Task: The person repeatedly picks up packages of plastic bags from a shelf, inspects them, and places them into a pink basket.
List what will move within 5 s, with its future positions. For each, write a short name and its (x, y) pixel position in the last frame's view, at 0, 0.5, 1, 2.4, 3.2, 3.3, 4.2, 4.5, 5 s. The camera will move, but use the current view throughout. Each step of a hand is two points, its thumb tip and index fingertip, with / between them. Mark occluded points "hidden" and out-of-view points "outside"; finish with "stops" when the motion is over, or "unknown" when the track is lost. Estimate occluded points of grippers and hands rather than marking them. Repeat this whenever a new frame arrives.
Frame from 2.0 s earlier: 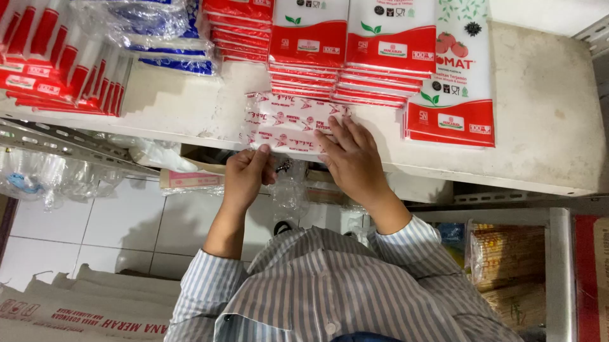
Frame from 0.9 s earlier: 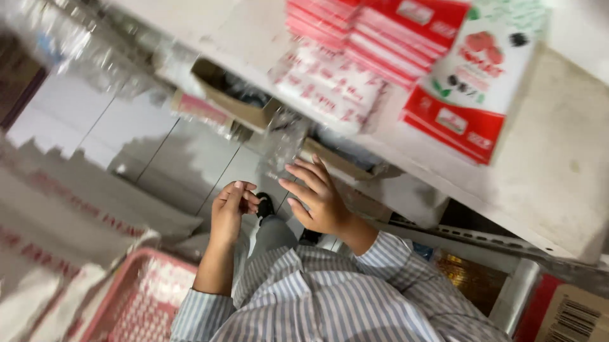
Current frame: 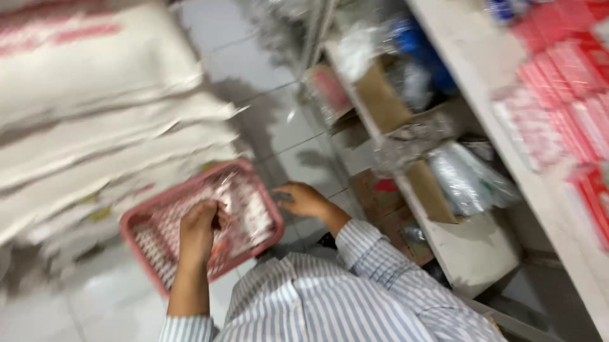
white plastic bag pack with red print: hidden (246, 204) (254, 231) (404, 209) (428, 200) (444, 199) (482, 172) (489, 155) (477, 157)
left hand: (211, 202)/(223, 207) (118, 311)/(138, 319) (155, 285)/(165, 282) (492, 260)/(481, 212) (568, 204)/(585, 144) (590, 220)/outside (520, 161)/(549, 128) (536, 141)/(553, 117) (548, 143)/(553, 113)
right hand: (282, 203)/(277, 190) (239, 227)/(236, 202) (245, 228)/(242, 224) (498, 284)/(500, 227) (522, 232)/(489, 191) (518, 228)/(489, 188) (523, 187)/(559, 155) (530, 179)/(576, 158) (537, 193)/(554, 179)

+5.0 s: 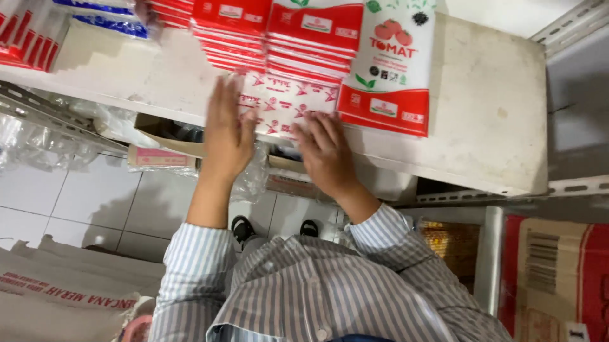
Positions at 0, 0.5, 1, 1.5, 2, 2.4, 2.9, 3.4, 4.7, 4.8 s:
white plastic bag pack with red print: (284, 106) (278, 78) stops
white plastic bag pack with red print: hidden hidden hidden hidden hidden hidden (212, 309) outside (231, 214) (263, 195)
left hand: (252, 112)/(230, 82) (218, 209)/(199, 188) (145, 320)/(120, 305) (128, 338)/(108, 324) (158, 338)/(153, 321) outside outside outside (226, 275)/(223, 207) (274, 258)/(234, 183)
right hand: (300, 144)/(295, 125) (334, 110)/(329, 93) (332, 122)/(328, 84) (307, 123)/(303, 91) (208, 215)/(202, 210) (189, 330)/(179, 329) (198, 337)/(200, 335) outside (284, 269)/(265, 200) (308, 276)/(274, 190)

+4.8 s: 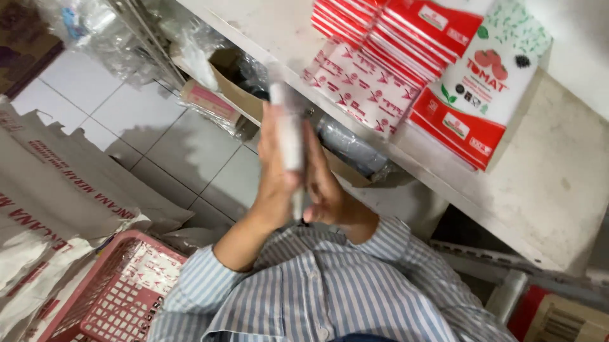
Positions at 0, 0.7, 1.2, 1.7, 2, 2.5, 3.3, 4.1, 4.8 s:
white plastic bag pack with red print: (288, 147) (339, 139) (390, 63) (371, 74) (368, 65) (340, 65) stops
white plastic bag pack with red print: hidden hidden hidden hidden hidden hidden hidden (165, 229) (106, 277)
left hand: (288, 177)/(277, 112) (353, 81)/outside (317, 23)/outside (349, 53)/(359, 10) (344, 41)/outside (287, 111)/(281, 75) (45, 277)/(40, 256) outside/(60, 330) (37, 310)/(68, 278)
right hand: (308, 211)/(307, 130) (358, 152)/(339, 144) (351, 89)/(382, 19) (352, 91)/(373, 50) (343, 87)/(375, 46) (314, 147)/(313, 122) (134, 236)/(113, 227) (182, 230)/(157, 214) (108, 247)/(100, 241)

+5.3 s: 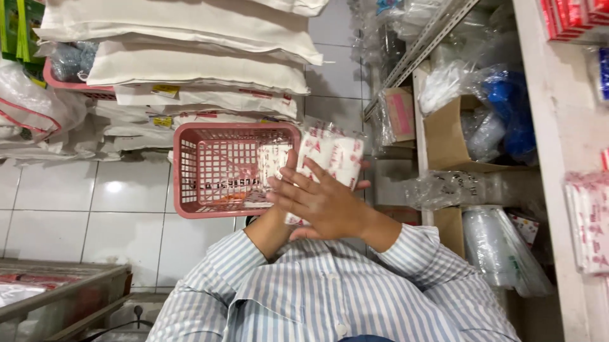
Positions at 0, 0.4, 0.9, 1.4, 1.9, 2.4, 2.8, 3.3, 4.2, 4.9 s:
white plastic bag pack with red print: (325, 169) (337, 189) (378, 177) (442, 227) (534, 272) (601, 261) (599, 258) (589, 238) stops
left hand: (265, 195)/(278, 154) (304, 163)/(352, 165) (383, 194)/(379, 166) (497, 231)/(521, 184) (594, 249)/outside outside outside outside (346, 178)/(338, 149) (175, 166)/(172, 147)
right hand: (289, 235)/(275, 191) (302, 254)/(307, 195) (386, 212)/(365, 173) (508, 272)/(482, 226) outside outside outside (577, 272)/outside (375, 190)/(376, 173) (291, 200)/(293, 200)

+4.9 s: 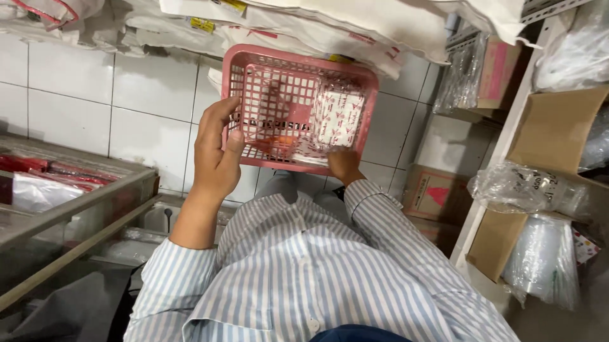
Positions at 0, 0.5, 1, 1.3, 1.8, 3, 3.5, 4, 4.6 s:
white plastic bag pack with red print: (314, 154) (315, 144) (347, 143) (362, 175) (379, 190) (549, 226) outside outside outside
left hand: (239, 129)/(235, 99) (266, 113)/(265, 94) (367, 128)/(409, 131) (401, 168)/(457, 185) (426, 196)/(456, 198) outside outside outside outside
right hand: (331, 157)/(332, 158) (333, 149)/(332, 151) (338, 234)/(347, 208) (367, 221)/(403, 171) (396, 241)/(445, 202) outside outside outside outside

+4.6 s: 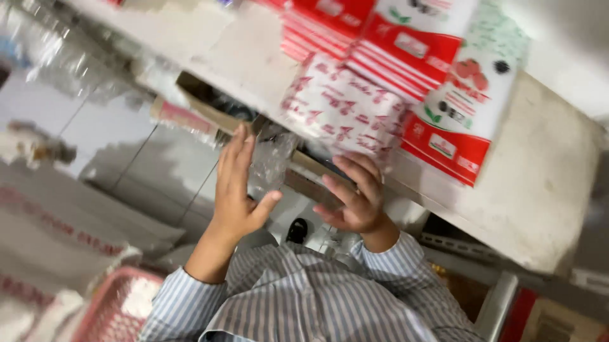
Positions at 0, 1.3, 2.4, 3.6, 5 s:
white plastic bag pack with red print: hidden (159, 326) outside (86, 318) (276, 156)
left hand: (284, 190)/(251, 135) outside outside (41, 339)/(83, 279) (230, 165)/(218, 102)
right hand: (315, 205)/(327, 175) (165, 332)/(164, 327) outside outside/(81, 287) (279, 199)/(280, 124)

